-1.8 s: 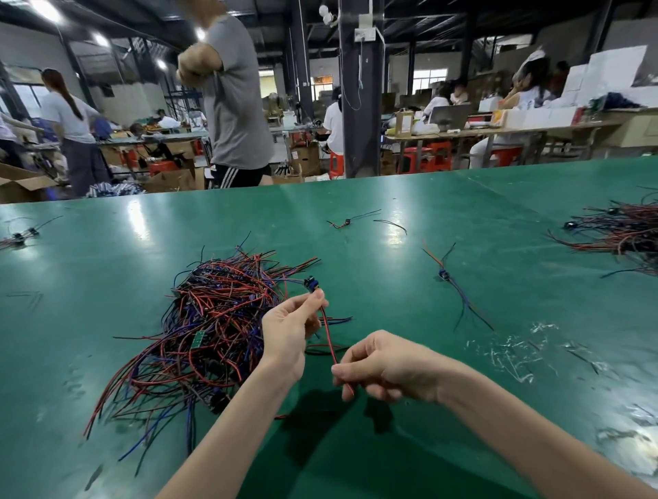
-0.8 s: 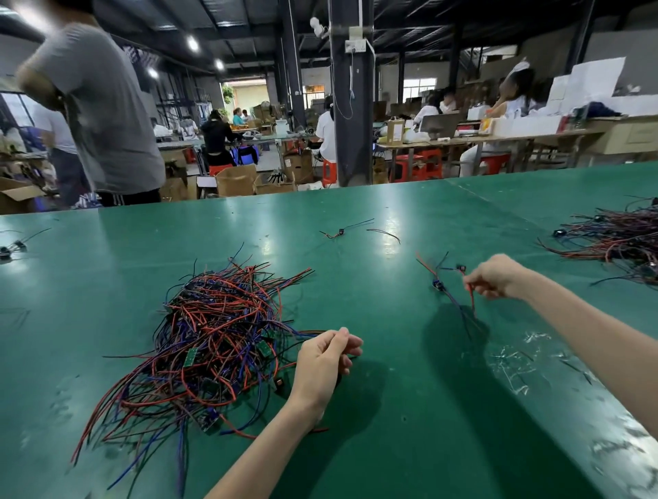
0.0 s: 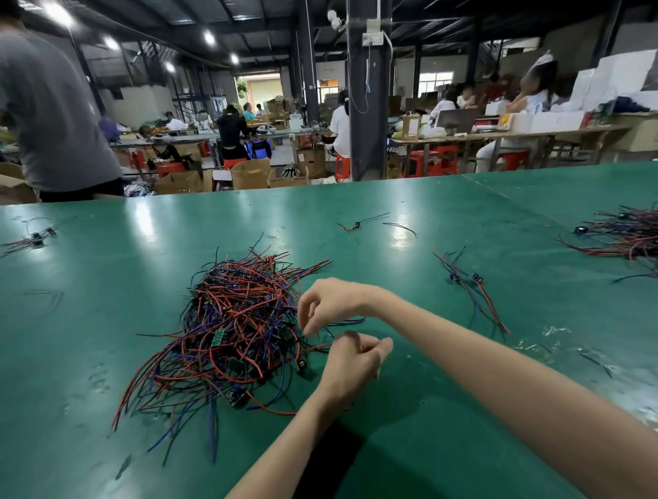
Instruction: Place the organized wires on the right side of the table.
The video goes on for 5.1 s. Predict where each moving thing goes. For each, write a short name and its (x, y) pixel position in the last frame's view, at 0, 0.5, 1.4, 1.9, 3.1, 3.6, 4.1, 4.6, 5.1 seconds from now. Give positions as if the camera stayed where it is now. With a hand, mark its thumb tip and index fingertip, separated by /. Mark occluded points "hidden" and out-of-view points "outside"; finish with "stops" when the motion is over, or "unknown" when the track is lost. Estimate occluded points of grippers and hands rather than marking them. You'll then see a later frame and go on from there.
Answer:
small black circuit module with red, black and blue wires: hidden (298, 333) (375, 328) (393, 326) (393, 341) (390, 351) (392, 365) (387, 367) (397, 375)
left hand: (390, 340)/(370, 371) (390, 343)/(378, 376) (369, 322)/(373, 324) (378, 331)/(383, 327) (394, 343)/(399, 339) (394, 339)/(401, 340) (407, 353)/(404, 356) (395, 353)/(389, 358) (412, 362)/(406, 368)
right hand: (308, 331)/(302, 329) (301, 328)/(294, 322) (381, 336)/(387, 329) (396, 314)/(399, 315) (390, 324)/(383, 323) (387, 322)/(381, 328) (386, 328)/(379, 337) (376, 325)/(383, 330) (410, 291)/(415, 294)

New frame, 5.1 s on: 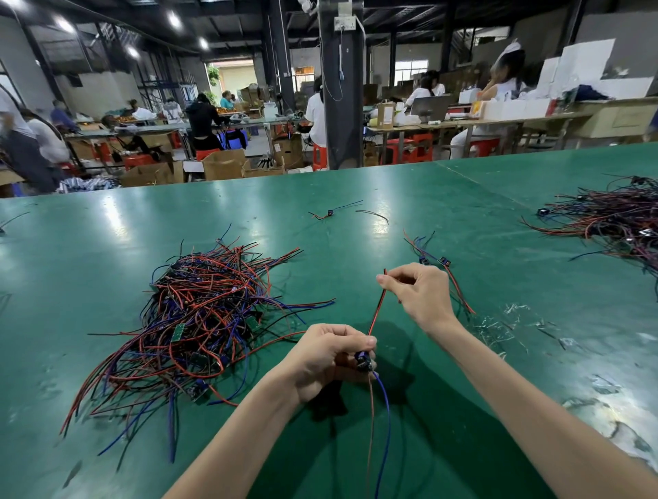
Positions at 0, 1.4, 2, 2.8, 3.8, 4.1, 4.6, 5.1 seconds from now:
left hand: (377, 346)/(370, 351) (376, 348)/(369, 352) (383, 357)/(380, 362) (378, 350)/(370, 356) (368, 347)/(360, 352) (376, 351)/(369, 356) (380, 350)/(373, 357) (385, 349)/(375, 356)
right hand: (376, 276)/(382, 279) (376, 279)/(382, 285) (391, 278)/(400, 280) (383, 266)/(384, 284) (348, 317)/(356, 320) (360, 295)/(371, 302) (374, 283)/(380, 286) (413, 276)/(416, 281)

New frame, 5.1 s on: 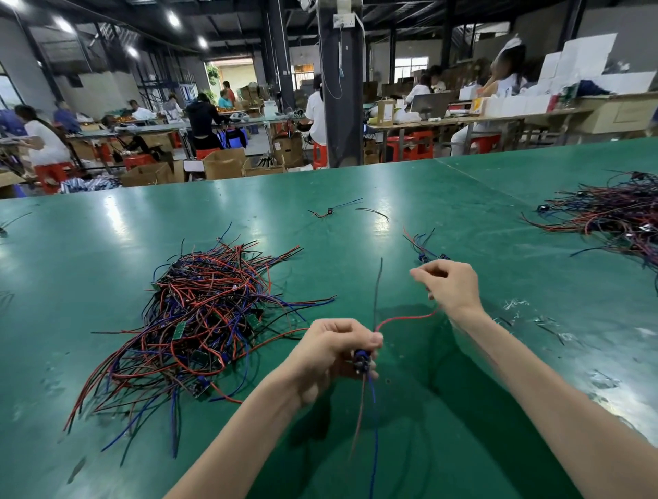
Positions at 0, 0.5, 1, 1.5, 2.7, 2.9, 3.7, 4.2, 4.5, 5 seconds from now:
small black circuit module with red, black and blue wires: (361, 360) (328, 324) (335, 302) (329, 296) (271, 272) (276, 272) (321, 290) (258, 274) (255, 272) (264, 274)
left hand: (385, 345)/(374, 352) (331, 299)/(330, 306) (341, 307)/(351, 311) (341, 310)/(349, 311) (286, 274)/(288, 274) (290, 274)/(292, 273) (336, 301)/(337, 301) (277, 276)/(276, 277) (272, 273)/(272, 275) (282, 277)/(283, 277)
right hand: (412, 273)/(416, 278) (328, 337)/(332, 346) (336, 317)/(332, 328) (334, 318)/(333, 336) (323, 337)/(320, 346) (332, 332)/(329, 345) (333, 320)/(338, 328) (323, 345)/(331, 351) (329, 346)/(330, 349) (323, 339)/(329, 362)

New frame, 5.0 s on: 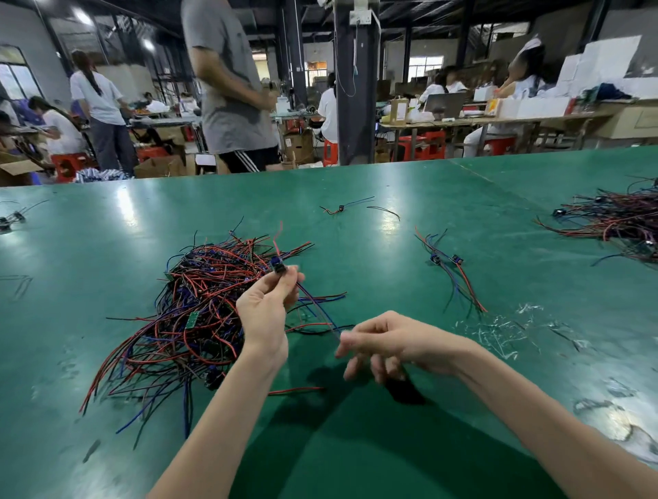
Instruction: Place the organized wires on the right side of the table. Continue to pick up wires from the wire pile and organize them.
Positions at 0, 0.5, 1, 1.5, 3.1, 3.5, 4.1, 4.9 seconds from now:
small black circuit module with red, black and blue wires: (279, 265) (332, 285) (294, 277) (333, 291) (435, 259) stops
small black circuit module with red, black and blue wires: hidden hidden hidden hidden hidden (264, 302) (251, 278) (373, 286)
left hand: (295, 270)/(296, 270) (345, 294)/(348, 295) (308, 279)/(309, 282) (346, 298)/(348, 304) (357, 329)/(357, 334) unknown
right hand: (336, 334)/(340, 357) (343, 317)/(347, 326) (330, 350)/(342, 357) (343, 326)/(345, 334) (272, 298)/(265, 299) (270, 303)/(263, 305) (254, 285)/(245, 279) (372, 294)/(367, 275)

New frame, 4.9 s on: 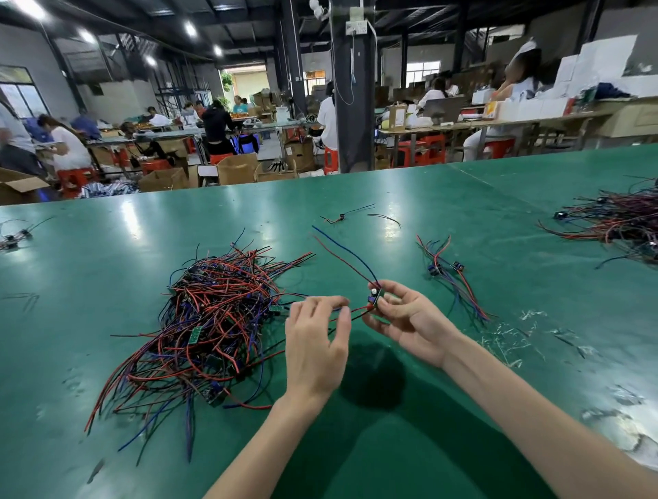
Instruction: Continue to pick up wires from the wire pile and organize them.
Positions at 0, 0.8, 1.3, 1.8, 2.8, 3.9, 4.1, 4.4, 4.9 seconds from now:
small black circuit module with red, black and blue wires: (374, 298) (367, 318) (353, 329) (355, 328) (359, 338) (375, 341) stops
left hand: (345, 307)/(349, 304) (367, 324)/(366, 332) (354, 314)/(353, 313) (341, 310)/(339, 308) (350, 315)/(346, 309) (347, 311)/(343, 321) (319, 296)/(319, 308) (286, 290)/(288, 301) (273, 281)/(279, 294)
right hand: (373, 306)/(368, 287) (365, 307)/(365, 306) (353, 327)/(348, 318) (356, 323)/(351, 312) (350, 329)/(349, 327) (354, 333)/(361, 339) (355, 337)/(361, 342) (357, 337)/(364, 345) (354, 340)/(354, 347)

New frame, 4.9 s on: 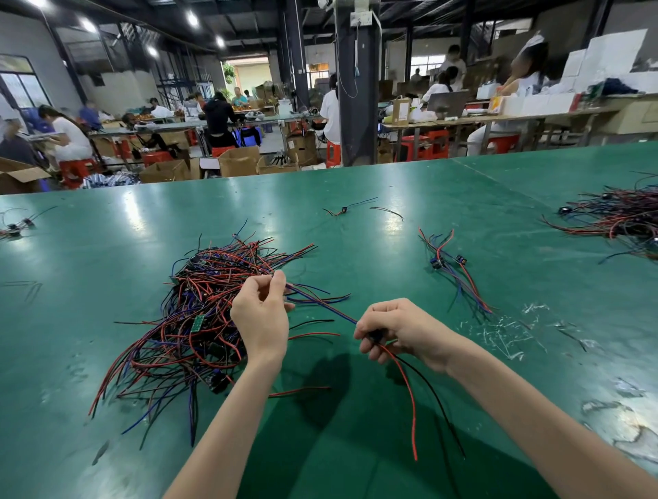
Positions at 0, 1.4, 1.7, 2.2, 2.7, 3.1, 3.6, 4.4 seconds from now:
left hand: (276, 271)/(282, 283) (343, 295)/(344, 307) (287, 277)/(290, 285) (283, 273)/(287, 281) (315, 275)/(321, 280) (312, 269)/(318, 275) (283, 271)/(286, 282) (286, 268)/(290, 275)
right hand: (357, 330)/(357, 337) (355, 324)/(361, 333) (352, 332)/(355, 342) (363, 330)/(362, 339) (369, 327)/(369, 337) (371, 325)/(370, 333) (369, 322)/(370, 331) (362, 326)/(363, 334)

